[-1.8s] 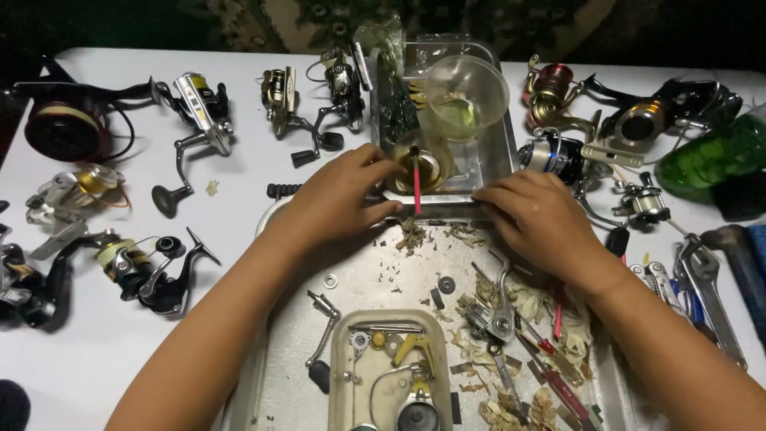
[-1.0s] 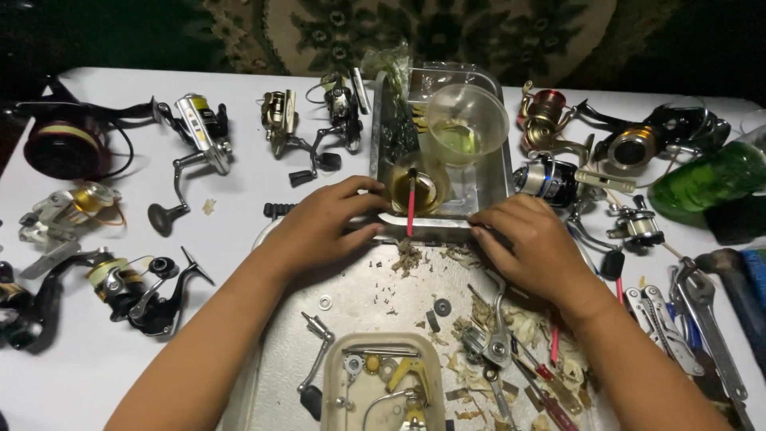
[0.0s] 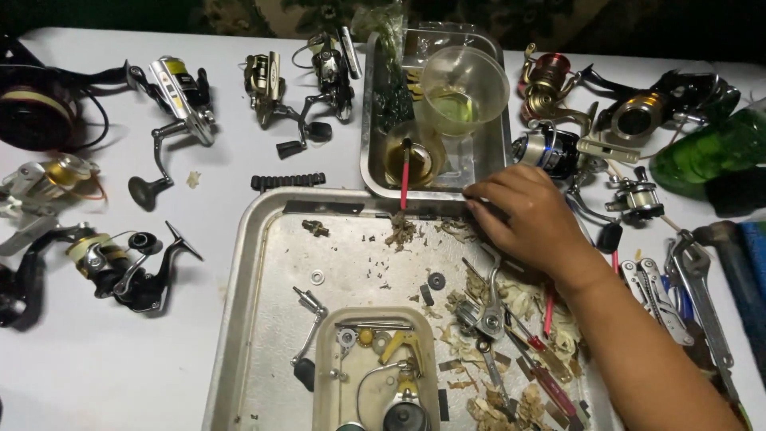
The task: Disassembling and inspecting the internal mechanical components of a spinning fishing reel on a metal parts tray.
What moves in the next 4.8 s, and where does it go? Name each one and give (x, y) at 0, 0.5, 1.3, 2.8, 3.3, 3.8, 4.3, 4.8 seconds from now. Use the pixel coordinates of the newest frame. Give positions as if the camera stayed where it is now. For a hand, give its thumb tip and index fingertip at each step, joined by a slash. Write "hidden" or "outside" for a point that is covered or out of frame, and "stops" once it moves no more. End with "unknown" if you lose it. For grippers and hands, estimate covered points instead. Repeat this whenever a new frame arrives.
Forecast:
left hand: (324, 185)/(323, 163) (287, 180)/(286, 165) (240, 172)/(242, 153) (316, 158)/(337, 151) (325, 162)/(340, 155) stops
right hand: (471, 206)/(469, 197) (469, 203)/(469, 196) (471, 205)/(470, 195) (470, 210)/(467, 195) (497, 199)/(481, 175) (530, 204)/(524, 180) (533, 245)/(524, 236) (482, 351)/(477, 295)

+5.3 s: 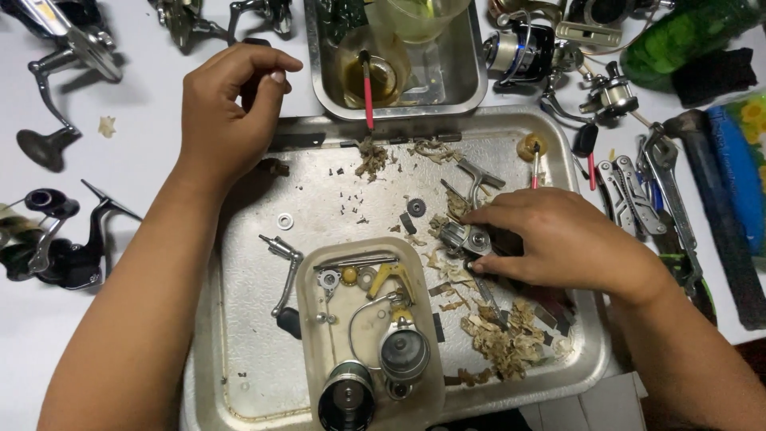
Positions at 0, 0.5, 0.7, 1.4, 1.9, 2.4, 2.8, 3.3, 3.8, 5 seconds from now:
silver spinning reel body: (476, 239) (473, 239) (473, 239) (473, 239) (473, 239) (473, 240) (473, 238) (434, 176) (391, 139) (375, 128)
left hand: (274, 74)/(296, 69) (272, 72)/(292, 67) (270, 72)/(290, 67) (268, 70)/(289, 67) (263, 60)/(275, 49) (398, 134)/(416, 119) (368, 133)/(382, 117) (400, 191)/(422, 116) (373, 180)/(381, 97) (363, 168)/(370, 106)
right hand: (476, 269)/(462, 219) (545, 157)/(548, 145) (525, 178)/(523, 160) (433, 203)/(426, 192) (586, 141)/(582, 134) (472, 267)/(474, 219) (468, 258)/(466, 220) (424, 198)/(419, 154) (388, 160)/(373, 114) (450, 155)/(439, 143)

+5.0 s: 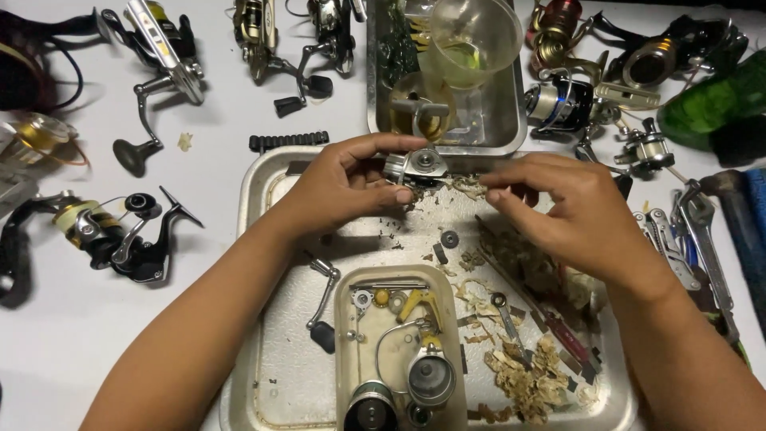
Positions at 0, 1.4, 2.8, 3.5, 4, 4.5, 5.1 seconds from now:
silver spinning reel body: (423, 165) (411, 151) (407, 153) (409, 156) (411, 163) (416, 168) (419, 171)
left hand: (410, 201)/(421, 146) (405, 188)/(411, 128) (406, 189)/(415, 130) (407, 193)/(415, 135) (405, 204)/(411, 128) (408, 208)/(414, 135) (405, 206)/(415, 135)
right hand: (491, 196)/(480, 184) (480, 240)/(477, 233) (594, 209)/(592, 185) (494, 192)/(486, 172) (470, 180)/(466, 160) (449, 186)/(448, 163) (443, 188)/(444, 167)

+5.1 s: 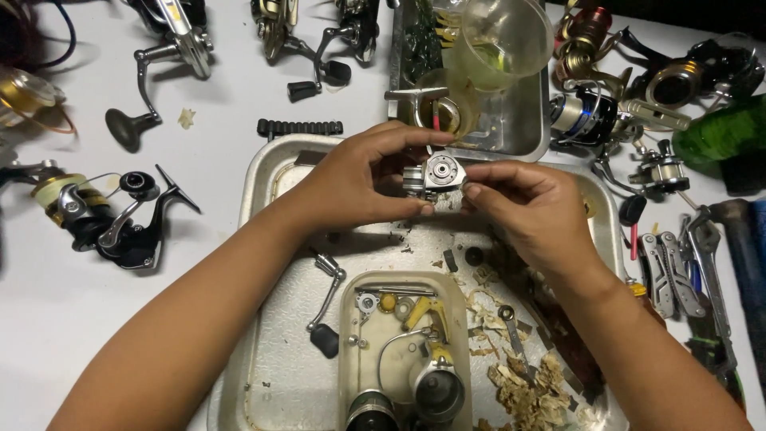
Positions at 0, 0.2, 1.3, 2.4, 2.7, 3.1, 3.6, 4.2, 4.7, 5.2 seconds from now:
silver spinning reel body: (440, 172) (440, 171) (442, 172) (437, 165) (433, 160) (430, 160) (430, 160) (431, 159) (434, 155) (440, 149)
thin red-handled brush: (582, 282) (582, 282) (582, 282) (637, 263) (668, 197) (651, 198) (653, 197) (666, 195) (718, 192) (577, 147)
left hand: (428, 209)/(445, 135) (428, 209)/(445, 138) (432, 211)/(452, 146) (429, 202)/(444, 144) (425, 197)/(434, 135) (420, 193)/(426, 138) (419, 194)/(425, 138) (420, 192)/(425, 140) (427, 190)/(432, 138) (432, 189)/(427, 142)
right hand: (465, 193)/(468, 171) (462, 194)/(466, 170) (513, 189)/(514, 162) (611, 258)/(624, 236) (632, 206)/(634, 197) (613, 206)/(617, 197) (615, 207)/(619, 200) (624, 205)/(629, 197) (675, 195)/(685, 183) (530, 162)/(540, 149)

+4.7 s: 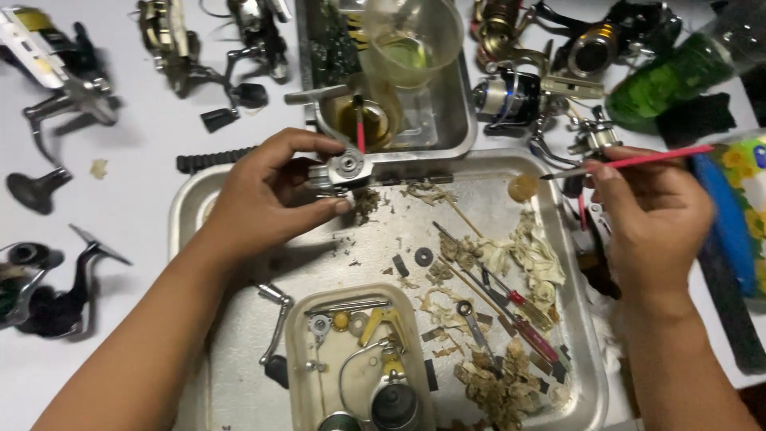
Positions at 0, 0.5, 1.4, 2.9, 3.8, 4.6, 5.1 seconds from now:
silver spinning reel body: (347, 169) (348, 164) (346, 167) (350, 171) (352, 173) (332, 148) (316, 136)
thin red-handled brush: (628, 162) (476, 143) (453, 160) (455, 208) (431, 217) (506, 193) (502, 194)
left hand: (346, 206)/(343, 152) (348, 206)/(336, 158) (344, 206)/(334, 157) (346, 209)/(337, 161) (350, 216)/(338, 163) (330, 188)/(318, 141) (309, 173)/(298, 123)
right hand: (600, 166)/(607, 153) (439, 163)/(446, 147) (418, 173)/(425, 157) (415, 202)/(420, 193) (388, 207)/(395, 206) (469, 177)/(479, 176) (470, 178)/(475, 178)

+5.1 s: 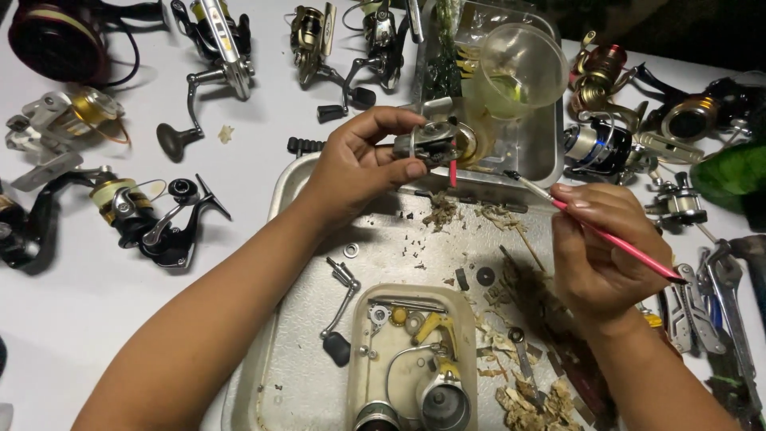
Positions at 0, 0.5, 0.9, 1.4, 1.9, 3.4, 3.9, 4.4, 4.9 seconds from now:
silver spinning reel body: (433, 141) (438, 145) (438, 149) (444, 161) (437, 163) stops
thin red-handled brush: (595, 227) (606, 231) (610, 234) (590, 232) (747, 222) (631, 289) (629, 293) (644, 283) (636, 288)
left hand: (421, 171)/(418, 128) (425, 183)/(422, 132) (427, 187)/(428, 137) (433, 198)/(433, 154) (427, 198)/(421, 152) stops
right hand: (565, 207)/(573, 207) (582, 215)/(586, 209) (583, 215)/(588, 213) (559, 219)/(570, 211) (705, 218)/(715, 205) (616, 283)/(624, 277) (612, 286)/(616, 274) (632, 282)/(632, 273) (615, 283)/(623, 274)

